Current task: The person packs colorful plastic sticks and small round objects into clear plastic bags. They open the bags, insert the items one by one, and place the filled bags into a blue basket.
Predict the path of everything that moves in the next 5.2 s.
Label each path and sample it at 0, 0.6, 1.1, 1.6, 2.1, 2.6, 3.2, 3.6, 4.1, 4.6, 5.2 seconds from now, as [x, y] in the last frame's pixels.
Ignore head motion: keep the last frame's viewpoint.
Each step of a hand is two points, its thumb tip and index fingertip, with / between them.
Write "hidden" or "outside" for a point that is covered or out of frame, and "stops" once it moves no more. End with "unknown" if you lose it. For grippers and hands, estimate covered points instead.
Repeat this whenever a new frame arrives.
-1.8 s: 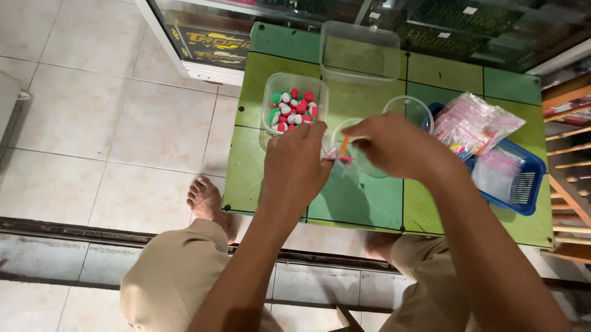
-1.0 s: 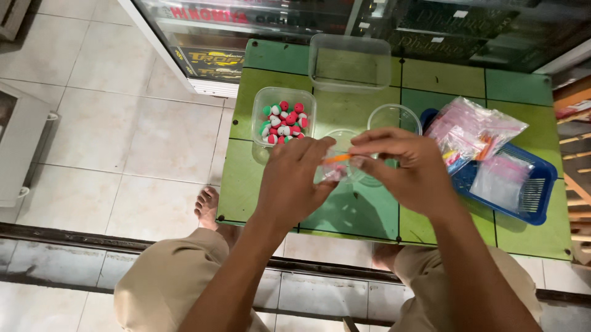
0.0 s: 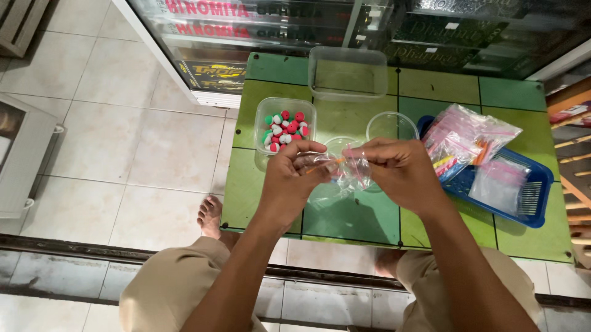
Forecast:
clear zip bag with pink seal: [340, 169] [321, 152] [309, 139] [303, 140] [325, 151] [318, 142] [332, 147] [335, 157] [336, 157] [318, 143] [308, 135]
orange plastic stick: [332, 160] [298, 148] [286, 135] [281, 137] [303, 145] [295, 139] [310, 142] [316, 151] [315, 153] [290, 142] [281, 137]
translucent white plastic stick: hidden hidden hidden hidden hidden [366, 142] [348, 147] [342, 156] [330, 158] hidden hidden
left hand: [335, 167]/[324, 148] [310, 155]/[294, 135] [294, 145]/[277, 123] [290, 146]/[275, 126] [309, 149]/[298, 136] [304, 144]/[290, 127] [316, 145]/[305, 128] [331, 160]/[316, 133] [331, 158]/[320, 136] [304, 142]/[291, 125] [293, 135]/[279, 122]
right hand: [353, 167]/[349, 154] [367, 148]/[368, 136] [345, 176]/[338, 185] [343, 172]/[342, 184] [344, 170]/[331, 175] [385, 135]/[388, 107] [365, 150]/[363, 133] [356, 160]/[354, 144] [349, 158]/[342, 147] [368, 152]/[364, 142] [337, 183]/[330, 186]

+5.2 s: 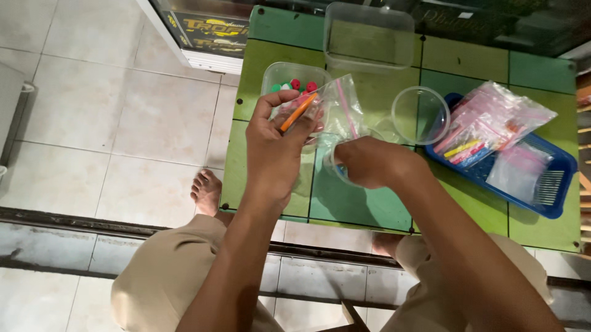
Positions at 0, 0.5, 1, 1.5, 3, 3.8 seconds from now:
clear zip bag with pink seal: [331, 111] [331, 113] [344, 133] [342, 122] [364, 119] [359, 121]
orange plastic stick: [298, 112] [301, 114] [318, 128] [316, 122] [344, 110] [356, 115]
blue plastic stick: [342, 170] [344, 168] [345, 167] [411, 133] [381, 126] [366, 131]
left hand: [314, 111]/[296, 93] [318, 112]/[300, 94] [333, 128]/[317, 112] [334, 125]/[315, 101] [332, 120]/[332, 112] [350, 132]/[335, 102]
right hand: [351, 165]/[341, 167] [353, 163]/[333, 161] [367, 164]/[354, 170] [422, 118]/[425, 99] [394, 130]/[396, 115] [383, 137]/[383, 123]

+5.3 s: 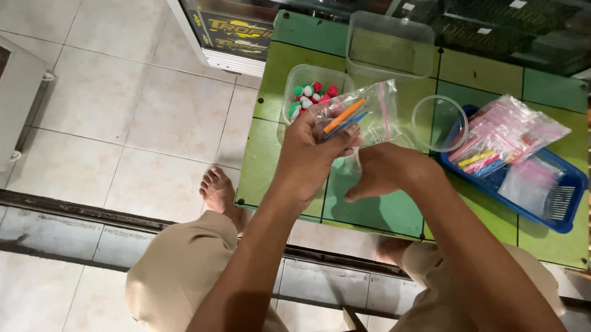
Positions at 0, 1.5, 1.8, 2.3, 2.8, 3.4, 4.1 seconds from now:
clear zip bag with pink seal: [358, 114] [371, 114] [375, 116] [375, 134] [386, 138] [391, 129] [375, 130]
orange plastic stick: [344, 115] [346, 116] [349, 116] [355, 132] [378, 121] [388, 111] [366, 118]
blue plastic stick: [345, 124] [346, 126] [351, 127] [348, 144] [378, 133] [383, 127] [361, 129]
pink plastic stick: hidden [424, 122] [426, 122] [399, 142] [389, 142] [386, 136] [361, 137]
left hand: [357, 126]/[343, 110] [357, 126]/[354, 104] [359, 129]/[357, 107] [370, 141]/[367, 126] [370, 132]/[370, 121] [361, 134]/[352, 116] [363, 149]/[356, 115]
right hand: [345, 200]/[355, 172] [448, 143]/[447, 126] [450, 137]/[446, 121] [426, 147]/[421, 135] [416, 152]/[410, 142] [420, 144]/[420, 134] [415, 138]/[412, 126]

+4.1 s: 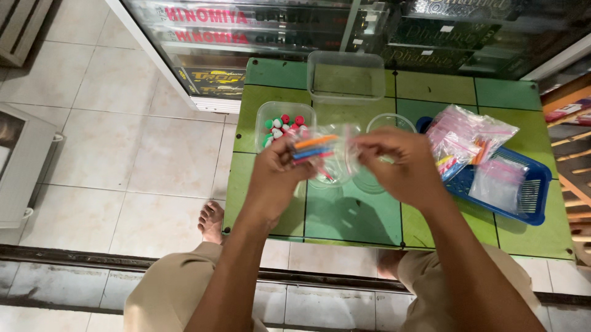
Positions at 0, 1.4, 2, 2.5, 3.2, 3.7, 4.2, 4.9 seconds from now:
clear zip bag with pink seal: [325, 150] [315, 134] [315, 134] [313, 132] [313, 131] [330, 129] [342, 139] [340, 141]
orange plastic stick: [315, 141] [300, 132] [300, 133] [297, 134] [291, 130] [305, 127] [320, 132] [318, 132]
blue plastic stick: [313, 151] [304, 140] [303, 140] [302, 142] [298, 140] [310, 138] [321, 144] [321, 145]
pink plastic stick: [314, 158] [307, 143] [307, 144] [306, 145] [303, 142] [318, 138] [334, 144] [333, 143]
pink plastic stick: [324, 172] hidden hidden hidden [328, 164] [392, 130] [390, 139] [388, 135]
left hand: [318, 168]/[309, 139] [313, 149]/[299, 130] [314, 151]/[301, 133] [315, 150]/[300, 130] [309, 148]/[297, 132] [319, 144]/[310, 126] [329, 144]/[324, 138] [328, 146]/[322, 132]
right hand: [359, 153]/[351, 143] [289, 219]/[316, 180] [295, 215]/[309, 172] [300, 205]/[314, 172] [329, 191]/[325, 173] [392, 142]/[392, 123] [406, 135]/[405, 123] [408, 137]/[409, 126]

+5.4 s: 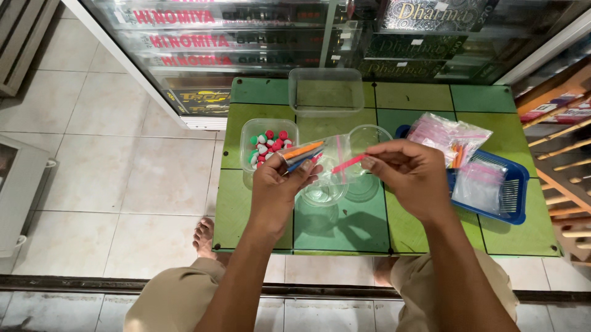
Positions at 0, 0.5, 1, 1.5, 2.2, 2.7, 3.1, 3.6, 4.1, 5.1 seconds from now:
clear zip bag with pink seal: [323, 159] [329, 160] [325, 163] [337, 172] [339, 160] [343, 161] [349, 166] [346, 169] [339, 170] [337, 171]
orange plastic stick: [303, 149] [305, 155] [306, 156] [327, 170] [318, 168] [324, 166] [329, 171] [327, 170] [323, 173] [318, 176]
blue plastic stick: [304, 160] [304, 165] [308, 165] [336, 183] [329, 168] [333, 166] [337, 183] [337, 185] [331, 178] [326, 184]
pink plastic stick: [317, 158] [317, 162] [321, 165] [341, 184] [335, 169] [343, 175] [344, 192] [343, 190] [343, 180] [339, 181]
pink plastic stick: [349, 163] [341, 167] [326, 172] [347, 182] [346, 176] [350, 179] [350, 192] [349, 189] [341, 190] [343, 189]
left hand: [311, 163]/[304, 148] [313, 166]/[305, 154] [317, 167]/[305, 154] [331, 186]/[321, 161] [338, 184]/[327, 157] [338, 184]/[331, 161] [338, 187]/[334, 170] [331, 182]/[330, 170] [340, 181]/[322, 157] [344, 189]/[319, 158]
right hand: [366, 163]/[368, 147] [363, 169]/[360, 156] [349, 177]/[340, 155] [355, 169]/[353, 148] [343, 179]/[361, 127] [341, 178]/[359, 125] [336, 180]/[361, 119] [346, 173]/[363, 121] [363, 168]/[367, 136] [364, 176]/[365, 137]

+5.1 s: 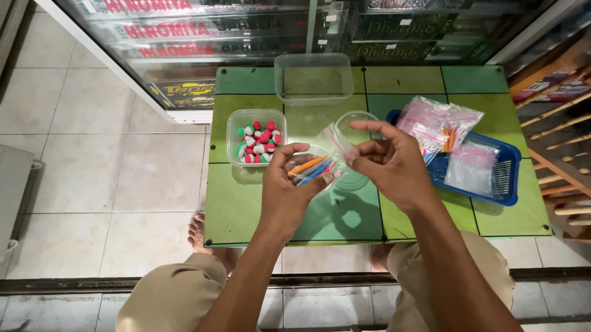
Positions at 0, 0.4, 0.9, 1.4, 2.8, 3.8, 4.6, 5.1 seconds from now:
clear zip bag with pink seal: [323, 160] [327, 165] [334, 171] [340, 176] [464, 132] [467, 117] stops
orange plastic stick: [306, 166] [310, 170] [317, 173] [322, 176] [452, 138] hidden hidden hidden
blue plastic stick: [314, 173] [318, 177] [324, 181] [327, 185] hidden hidden hidden hidden
pink plastic stick: [327, 170] [331, 174] [336, 180] [342, 184] hidden hidden hidden hidden
pink plastic stick: [331, 178] [338, 184] [344, 189] [347, 192] hidden hidden hidden hidden
clear plastic cup: [311, 166] [311, 166] [311, 166] [311, 166] [311, 166] [311, 166] [332, 140] [350, 128]
clear plastic cup: [357, 135] [357, 135] [357, 135] [357, 135] [357, 135] [357, 135] [397, 90] [401, 89]
left hand: [332, 178]/[306, 147] [335, 183]/[311, 152] [339, 186]/[317, 154] [340, 189]/[320, 159] [423, 211]/[429, 197] [420, 199]/[419, 193] [342, 167]/[319, 120] [359, 153]/[331, 109]
right hand: [352, 164]/[352, 123] [350, 162]/[351, 122] [347, 160]/[347, 138] [353, 158]/[349, 147] [450, 148]/[485, 122] [435, 140]/[440, 136] [404, 130]/[404, 114] [412, 120]/[410, 114]

